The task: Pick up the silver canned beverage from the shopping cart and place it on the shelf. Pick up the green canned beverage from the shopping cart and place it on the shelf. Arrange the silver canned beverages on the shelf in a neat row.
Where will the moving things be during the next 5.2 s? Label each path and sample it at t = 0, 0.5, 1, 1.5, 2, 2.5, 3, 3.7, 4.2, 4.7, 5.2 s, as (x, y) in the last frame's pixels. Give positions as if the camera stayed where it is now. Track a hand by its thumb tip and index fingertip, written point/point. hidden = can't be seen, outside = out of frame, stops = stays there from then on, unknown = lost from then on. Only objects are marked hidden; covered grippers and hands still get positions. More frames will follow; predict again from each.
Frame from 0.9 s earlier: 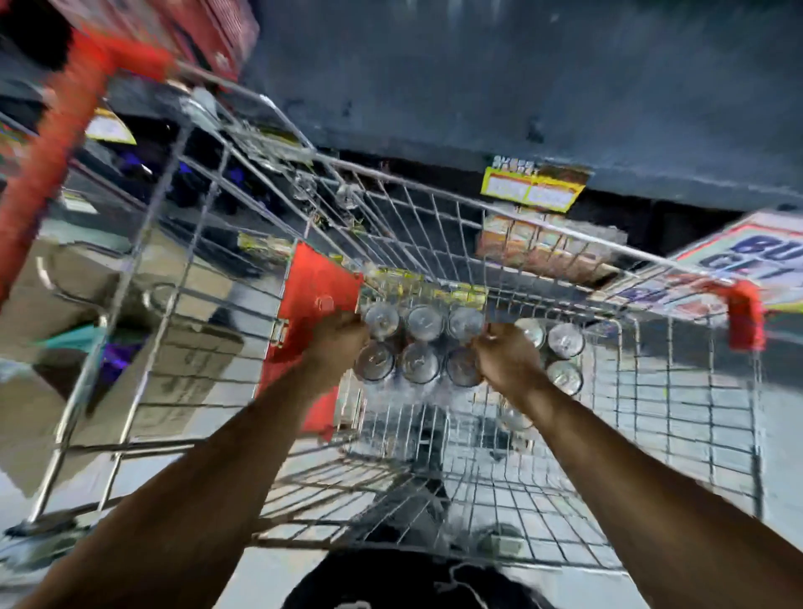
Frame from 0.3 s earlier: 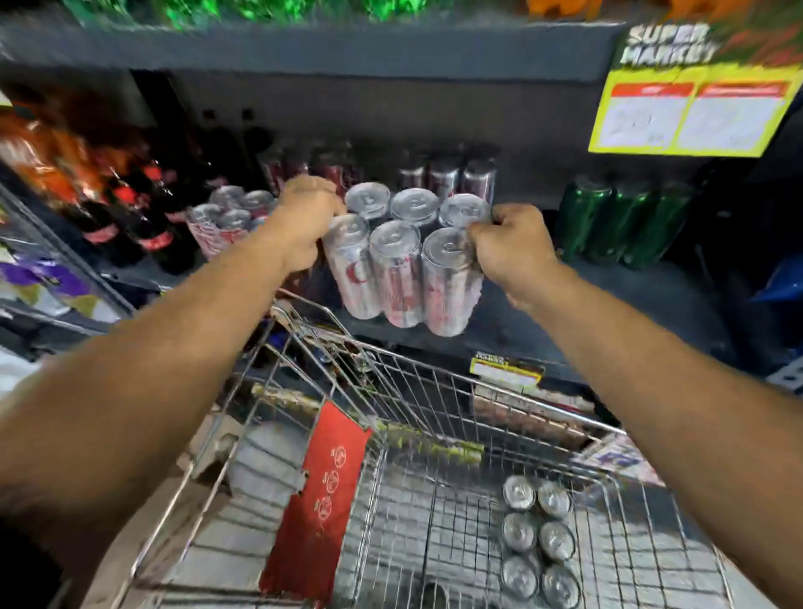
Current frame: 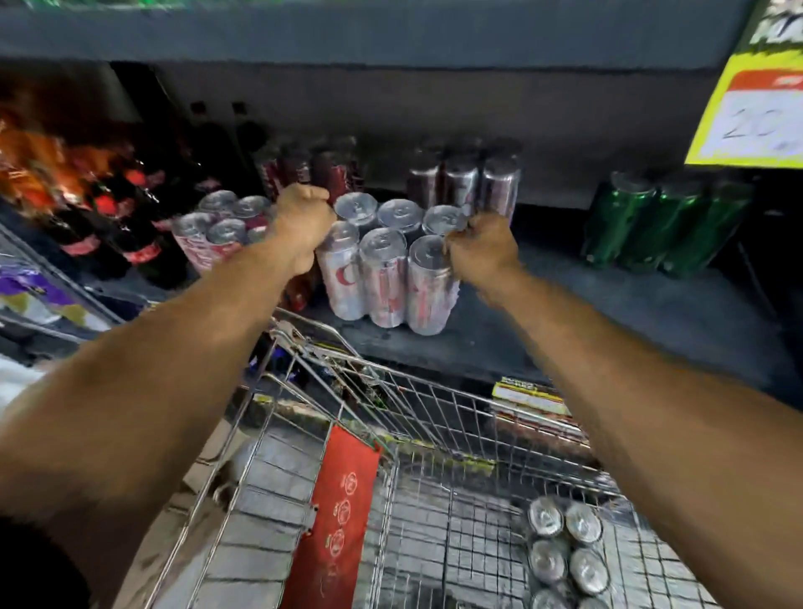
six-pack of silver cans: (390, 261) (406, 276) (388, 268) (388, 268) (388, 268) (388, 268) (388, 268) (388, 268) (388, 268) (385, 266) (448, 276)
six-pack of green cans: (566, 560) (566, 560) (566, 560) (570, 575) (681, 505) (633, 306) (634, 317) (703, 323) (709, 327) stops
left hand: (333, 220)/(337, 200) (406, 269)/(407, 241) (576, 510)/(559, 486) (571, 511)/(545, 513) (613, 387)/(587, 404) (577, 227)/(551, 244) (595, 331)/(549, 313) (654, 368)/(607, 336) (364, 266)/(314, 220) (353, 309)/(352, 281) (400, 313)/(387, 283)
right hand: (451, 240)/(444, 242) (507, 310)/(504, 302) outside (627, 601)/outside (782, 468)/(748, 460) (715, 254)/(724, 278) (657, 371)/(697, 316) (721, 385)/(750, 346) (485, 371)/(507, 311) (413, 300)/(425, 240) (472, 313)/(489, 253)

